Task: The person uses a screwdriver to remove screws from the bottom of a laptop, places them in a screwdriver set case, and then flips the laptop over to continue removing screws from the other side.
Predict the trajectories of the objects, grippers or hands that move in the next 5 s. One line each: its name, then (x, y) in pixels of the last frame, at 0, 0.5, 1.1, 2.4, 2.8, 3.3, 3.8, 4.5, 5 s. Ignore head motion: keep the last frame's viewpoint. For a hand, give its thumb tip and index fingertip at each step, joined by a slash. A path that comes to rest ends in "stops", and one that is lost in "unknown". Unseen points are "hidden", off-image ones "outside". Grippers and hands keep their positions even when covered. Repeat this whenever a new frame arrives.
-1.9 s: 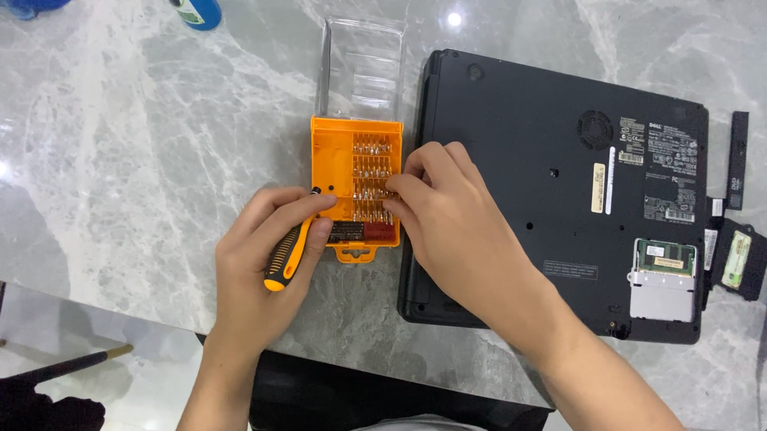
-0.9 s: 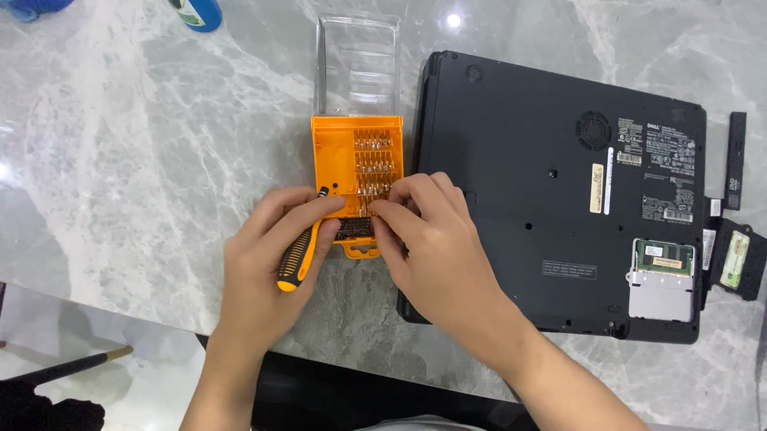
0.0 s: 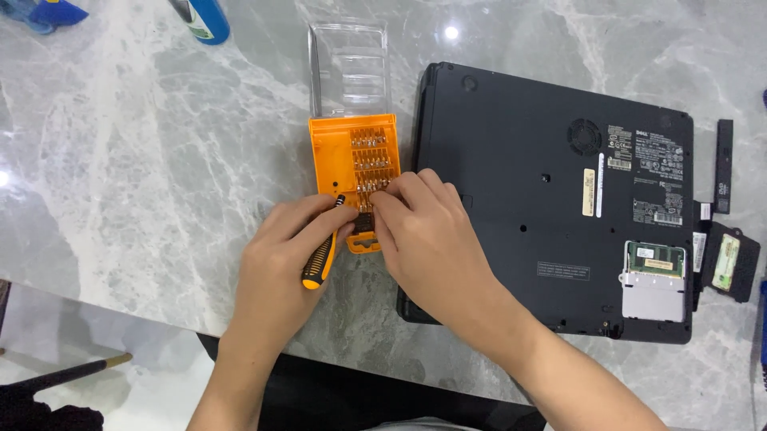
orange and black screwdriver: (322, 251) (323, 252) (322, 253) (485, 393) (484, 385) (478, 369) (466, 367) (450, 383) (419, 354)
small metal screwdriver bit: hidden hidden (401, 195) (569, 363) (564, 363) (563, 364) (555, 377) (525, 400) (492, 375)
left hand: (346, 231)/(355, 211) (347, 231)/(356, 211) (346, 232)/(356, 212) (541, 387)/(545, 360) (537, 386)/(545, 355) (526, 381)/(521, 348) (511, 388)/(508, 357) (493, 407)/(492, 377) (453, 379)/(460, 352)
right hand: (380, 209)/(378, 211) (379, 203)/(377, 200) (417, 214)/(405, 198) (561, 354)/(564, 352) (552, 359)/(563, 353) (545, 363)/(566, 354) (541, 373)/(556, 370) (523, 399)/(521, 391) (478, 372)/(475, 361)

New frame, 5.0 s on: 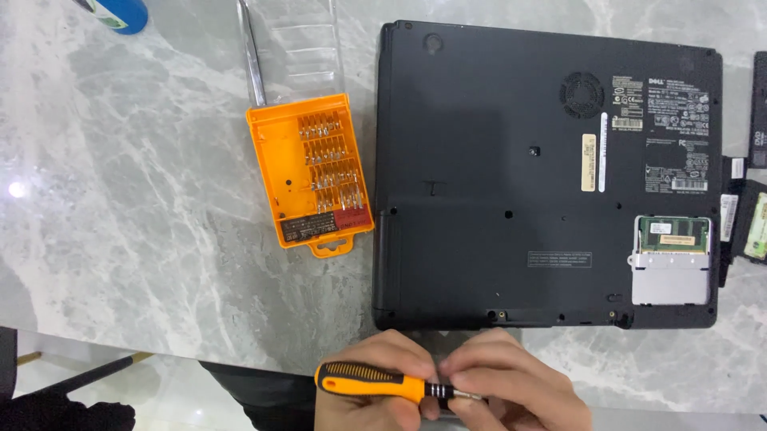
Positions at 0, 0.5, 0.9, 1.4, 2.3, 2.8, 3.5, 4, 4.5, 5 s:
orange and black screwdriver: (378, 383) (373, 364) (369, 367) (373, 378) (430, 312) (417, 320) (400, 338) (376, 344) (401, 365) hidden
small metal screwdriver bit: (469, 396) (448, 393) (446, 383) (466, 381) hidden hidden hidden hidden hidden hidden
left hand: (413, 415)/(429, 373) (383, 383)/(414, 356) (389, 387)/(415, 351) (427, 401)/(440, 364) (326, 342)/(346, 290) (304, 343)/(333, 292) (386, 357)/(399, 316) (397, 335)/(397, 323) (390, 329)/(390, 329) (376, 361)/(401, 308)
right hand: (453, 392)/(449, 380) (437, 400)/(443, 375) (450, 380)/(455, 375) (455, 377)/(453, 360) (412, 336)/(414, 295) (407, 353)/(409, 300) (403, 341)/(371, 322) (457, 297)/(451, 276) (360, 405)/(406, 365) (398, 389)/(364, 353)

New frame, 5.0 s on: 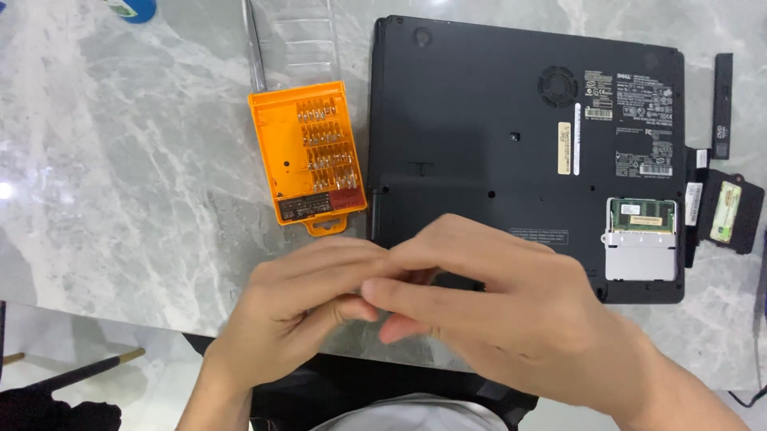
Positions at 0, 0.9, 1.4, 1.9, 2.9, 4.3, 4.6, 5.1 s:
orange and black screwdriver: hidden hidden (397, 318) (396, 295) hidden (386, 338) (385, 303) (382, 308)
left hand: (376, 310)/(398, 267) (394, 312)/(408, 271) (394, 291)/(396, 292) (404, 304)/(396, 277) (397, 293)/(402, 279) (392, 321)/(421, 306) (426, 321)/(407, 289) (390, 305)/(384, 285)
right hand: (397, 329)/(367, 290) (405, 319)/(373, 303) (391, 337)/(388, 290) (404, 306)/(379, 267) (394, 316)/(380, 302) (455, 247)/(454, 224) (451, 244)/(452, 225) (359, 326)/(392, 292)

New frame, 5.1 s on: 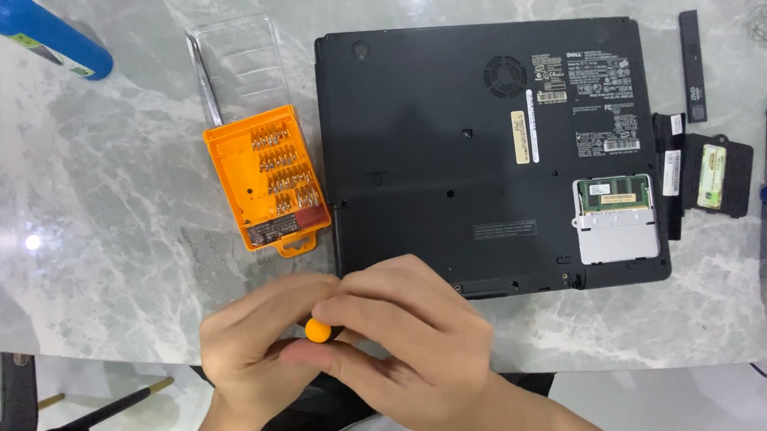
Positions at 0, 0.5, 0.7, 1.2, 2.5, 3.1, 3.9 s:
orange and black screwdriver: (321, 328) (336, 343) hidden hidden (213, 295) (130, 285) (119, 286)
small metal screwdriver bit: hidden hidden hidden hidden (300, 276) (229, 264) (213, 268)
left hand: (331, 324)/(335, 302) (349, 323)/(358, 312) (350, 318)/(357, 302) (357, 324)/(368, 332) (286, 288)/(250, 281) (130, 285)/(173, 265) (116, 277)/(161, 268)
right hand: (291, 351)/(320, 314) (301, 397)/(303, 304) (307, 360)/(324, 318) (331, 375)/(279, 350) (453, 244)/(442, 231) (266, 345)/(239, 335) (268, 307)/(242, 310)

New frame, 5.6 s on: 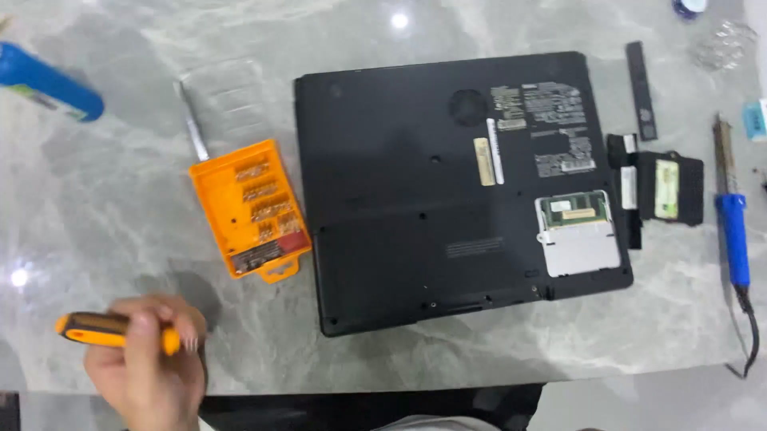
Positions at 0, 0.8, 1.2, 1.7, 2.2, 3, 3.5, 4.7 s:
orange and black screwdriver: (120, 332) (308, 325) (321, 333) (350, 359) (333, 327) (405, 358) (405, 364) (323, 157)
black Dell laptop: (458, 188) (458, 188) (458, 188) (478, 215) (450, 170) (456, 153) (456, 153) (470, 153)
left hand: (156, 308)/(176, 321) (343, 302)/(342, 313) (352, 314)/(340, 283) (360, 304)/(353, 316) (366, 303)/(320, 260) (428, 340)/(429, 357) (427, 341)/(426, 356) (341, 166)/(314, 177)
right hand: (683, 405)/(690, 363) (601, 258)/(634, 226) (609, 259)/(639, 228) (646, 235)/(665, 209) (598, 187)/(626, 159) (616, 121)/(623, 94) (625, 101)/(630, 80) (550, 239)/(578, 202)

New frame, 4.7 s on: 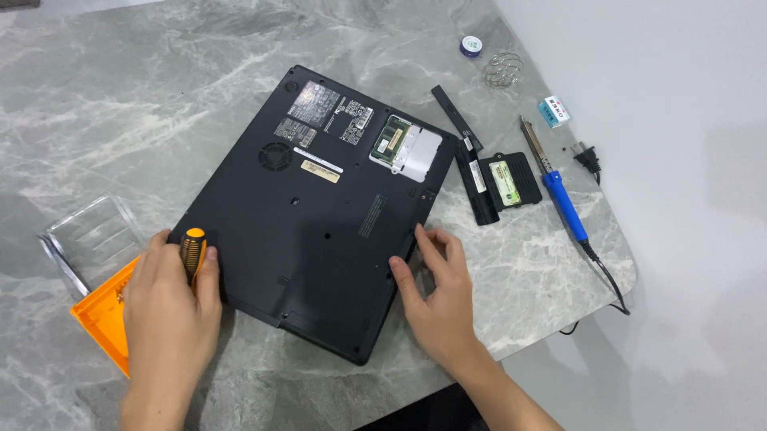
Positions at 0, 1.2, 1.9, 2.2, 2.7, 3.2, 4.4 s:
orange and black screwdriver: (193, 254) (208, 337) (169, 316) (174, 314) (194, 261) (217, 302) (212, 388)
black Dell laptop: (318, 213) (317, 188) (312, 187) (309, 185) (310, 179) (319, 187) (334, 211)
left hand: (210, 256)/(192, 272) (239, 336)/(247, 322) (210, 308)/(216, 286) (206, 314)/(221, 285) (227, 256)/(231, 266) (245, 291)/(244, 307) (231, 375)/(260, 372)
right hand: (396, 261)/(415, 224) (405, 214)/(415, 182) (388, 275)/(406, 224) (392, 277)/(405, 228) (400, 277)/(415, 233) (428, 281)/(430, 240) (459, 268)/(468, 236)

